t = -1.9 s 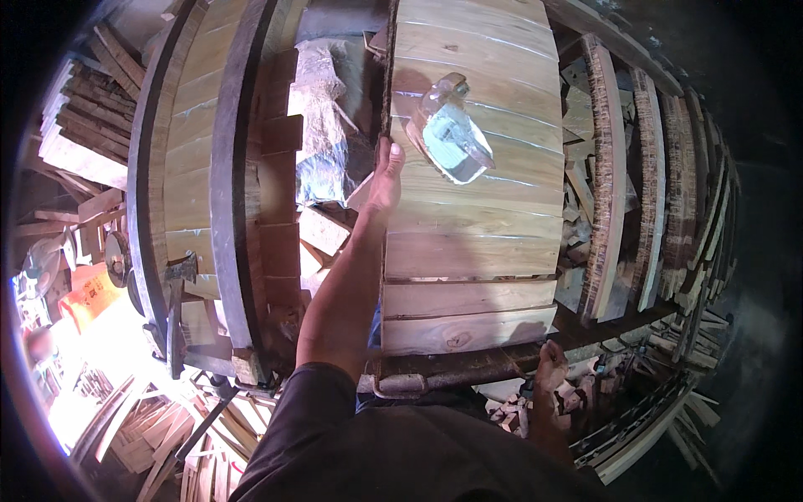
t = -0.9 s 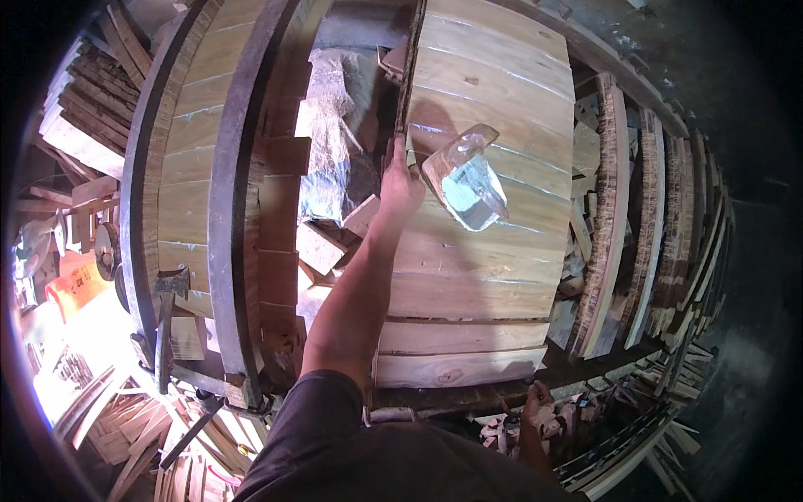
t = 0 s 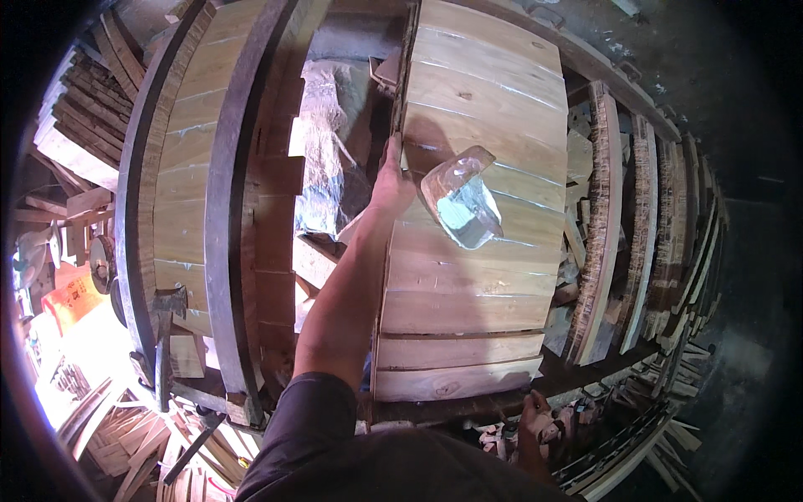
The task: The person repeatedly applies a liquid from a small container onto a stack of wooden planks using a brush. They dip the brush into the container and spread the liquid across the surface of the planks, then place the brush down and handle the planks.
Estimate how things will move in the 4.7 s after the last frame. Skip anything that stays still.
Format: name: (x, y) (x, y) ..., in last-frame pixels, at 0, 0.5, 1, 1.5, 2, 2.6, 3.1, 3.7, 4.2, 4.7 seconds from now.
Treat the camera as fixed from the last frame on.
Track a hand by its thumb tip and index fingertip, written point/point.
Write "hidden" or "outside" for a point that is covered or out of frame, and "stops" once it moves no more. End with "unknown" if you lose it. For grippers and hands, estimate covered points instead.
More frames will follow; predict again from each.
left hand: (404, 174)/(393, 135) (408, 128)/(391, 96) (416, 111)/(400, 78) (420, 91)/(405, 58) (420, 91)/(399, 61) (403, 298)/(373, 262) (416, 298)/(373, 263) (398, 321)/(389, 297) (403, 319)/(384, 293) (397, 347)/(380, 314)
right hand: (528, 398)/(532, 394) (525, 404)/(531, 398) (527, 404)/(534, 398) (526, 406)/(533, 401) (528, 405)/(535, 398) (533, 397)/(537, 391) (533, 394)/(537, 387) (533, 387)/(535, 381) (533, 383)/(534, 378) (539, 382)/(535, 375)

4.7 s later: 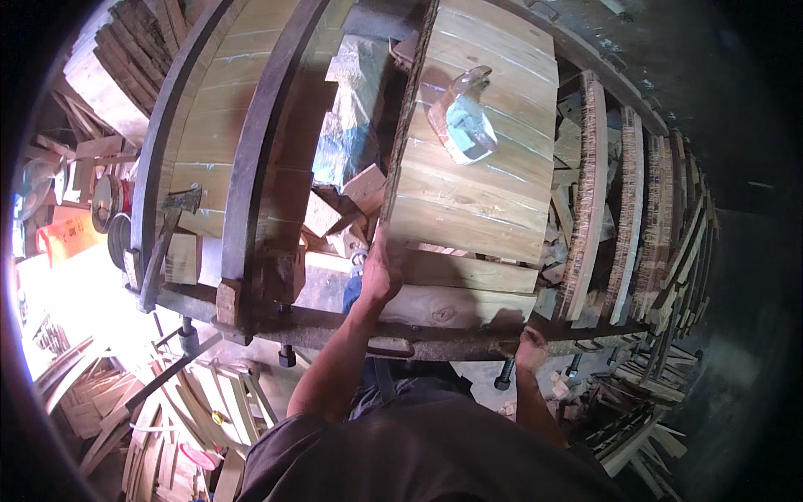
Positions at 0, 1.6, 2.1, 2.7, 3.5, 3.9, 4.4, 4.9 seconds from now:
left hand: (398, 259)/(386, 224) (386, 218)/(383, 186) (394, 184)/(382, 158) (396, 164)/(392, 138) (396, 191)/(382, 164) (384, 261)/(370, 227) (378, 272)/(377, 252) (344, 291)/(330, 267)
right hand: (532, 337)/(527, 330) (516, 261)/(536, 250) (519, 265)/(538, 249) (515, 269)/(536, 252) (522, 267)/(535, 250) (516, 273)/(525, 263) (519, 281)/(527, 271) (542, 274)/(543, 254)

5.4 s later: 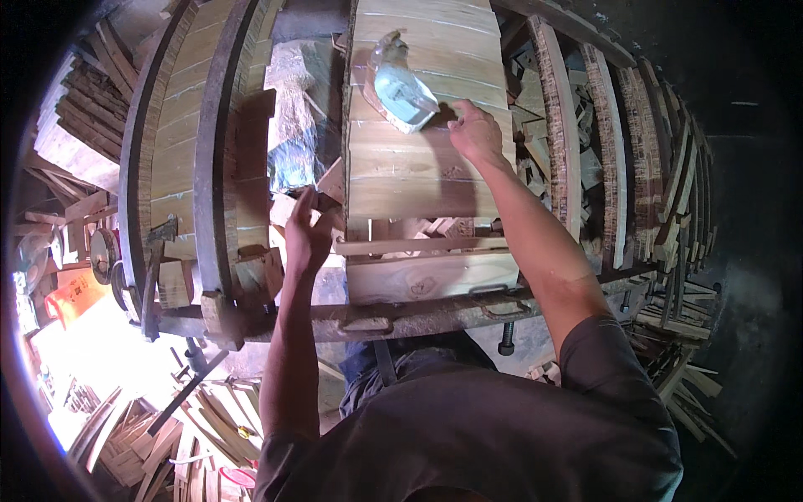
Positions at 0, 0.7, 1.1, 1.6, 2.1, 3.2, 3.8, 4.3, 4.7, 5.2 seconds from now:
glue brush: (420, 99) (412, 84) (404, 97) (416, 77) (426, 118) (374, 243) (459, 243) (521, 246) (500, 249) (353, 248)
left hand: (332, 215)/(322, 187) (402, 53)/(407, 39) (403, 54)/(407, 42) (405, 54)/(410, 40) (403, 57)/(409, 44) (344, 253)/(338, 232) (346, 248)/(343, 236) (345, 247)/(341, 235) (343, 247)/(342, 237) (350, 255)/(343, 241)
right hand: (453, 124)/(458, 108) (417, 94)/(412, 87) (414, 111)/(405, 106) (426, 102)/(425, 97) (444, 114)/(442, 125) (394, 233)/(395, 230) (467, 242)/(468, 238) (537, 252)/(540, 246) (514, 256)/(519, 250) (371, 248)/(371, 238)

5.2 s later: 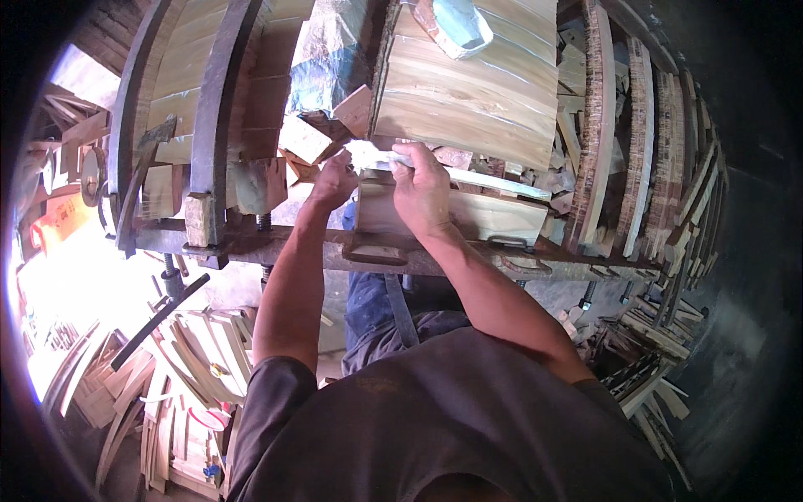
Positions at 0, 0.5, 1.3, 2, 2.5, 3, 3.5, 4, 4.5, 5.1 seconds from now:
glue brush: (380, 156) (510, 188) (575, 208) (569, 212) (400, 167) (395, 168) (519, 204) (526, 93) (473, 36) (473, 36)
left hand: (363, 177)/(358, 162) (361, 175)/(360, 159) (351, 171)/(353, 157) (352, 175)/(353, 159) (353, 175)/(352, 156) (361, 176)/(365, 163) (361, 178)/(367, 163) (355, 183)/(356, 157) (361, 172)/(359, 153) (380, 174)/(354, 156)
right hand: (398, 163)/(401, 150) (529, 206)/(529, 199) (582, 224)/(586, 216) (575, 232)/(578, 225) (424, 194)/(422, 180) (413, 181)/(408, 177) (545, 222)/(545, 218) (548, 110)/(555, 102) (545, 210)/(546, 197) (523, 201)/(528, 196)

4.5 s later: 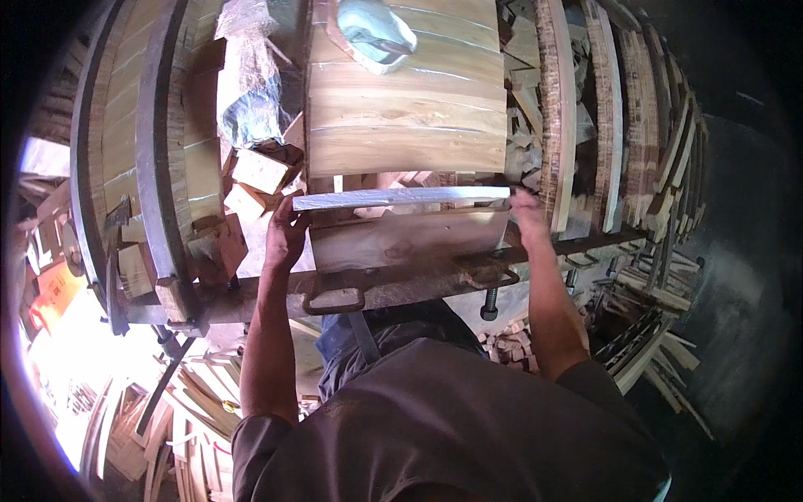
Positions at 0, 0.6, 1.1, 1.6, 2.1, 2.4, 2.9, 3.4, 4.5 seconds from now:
wooden plank with a knot: (409, 241) (409, 241) (409, 241) (409, 241) (409, 241) (409, 241) (411, 239) (422, 225) (406, 231)
glue brush: (390, 45) (390, 45) (390, 45) (390, 45) (390, 45) (390, 45) (390, 45) (390, 45) (376, 29)
left hand: (309, 213)/(304, 193) (329, 211)/(300, 196) (325, 210)/(302, 189) (339, 209)/(309, 191) (343, 207)/(314, 185) (344, 203)/(320, 185) (319, 236)/(310, 225) (315, 236)/(309, 217) outside
right hand: (509, 206)/(510, 191) (485, 201)/(490, 194) (483, 199)/(487, 188) (493, 201)/(497, 185) (502, 200)/(506, 184) (501, 200)/(504, 183) (496, 219)/(495, 211) (508, 222)/(513, 206) (381, 39)/(378, 30)

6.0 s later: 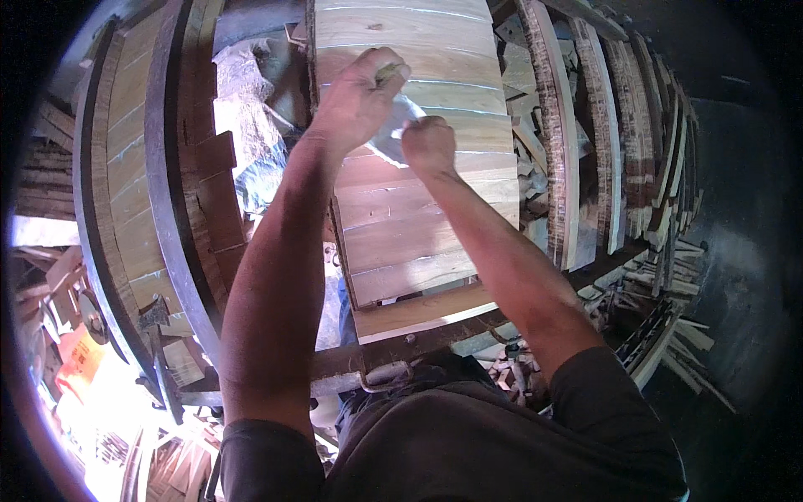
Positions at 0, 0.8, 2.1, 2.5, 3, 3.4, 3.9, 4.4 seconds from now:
wooden plank with a knot: (437, 311) (437, 311) (447, 298) (446, 301) (448, 296) (451, 301) stops
glue brush: (404, 129) (428, 293) (482, 306) (377, 335) (524, 288) (509, 315) (487, 328) (529, 307)
left hand: (404, 75)/(401, 66) (333, 308)/(322, 280) (356, 301)/(354, 287) (352, 299)/(350, 288) (356, 302)/(352, 288) (352, 304)/(347, 293) (352, 309)/(348, 295) (356, 311)/(348, 297)
right hand: (404, 127)/(415, 133) (462, 282)/(454, 286) (502, 304)/(505, 294) (398, 322)/(394, 312) (538, 292)/(540, 287) (531, 317)/(531, 316) (505, 335)/(499, 337) (529, 320)/(529, 321)

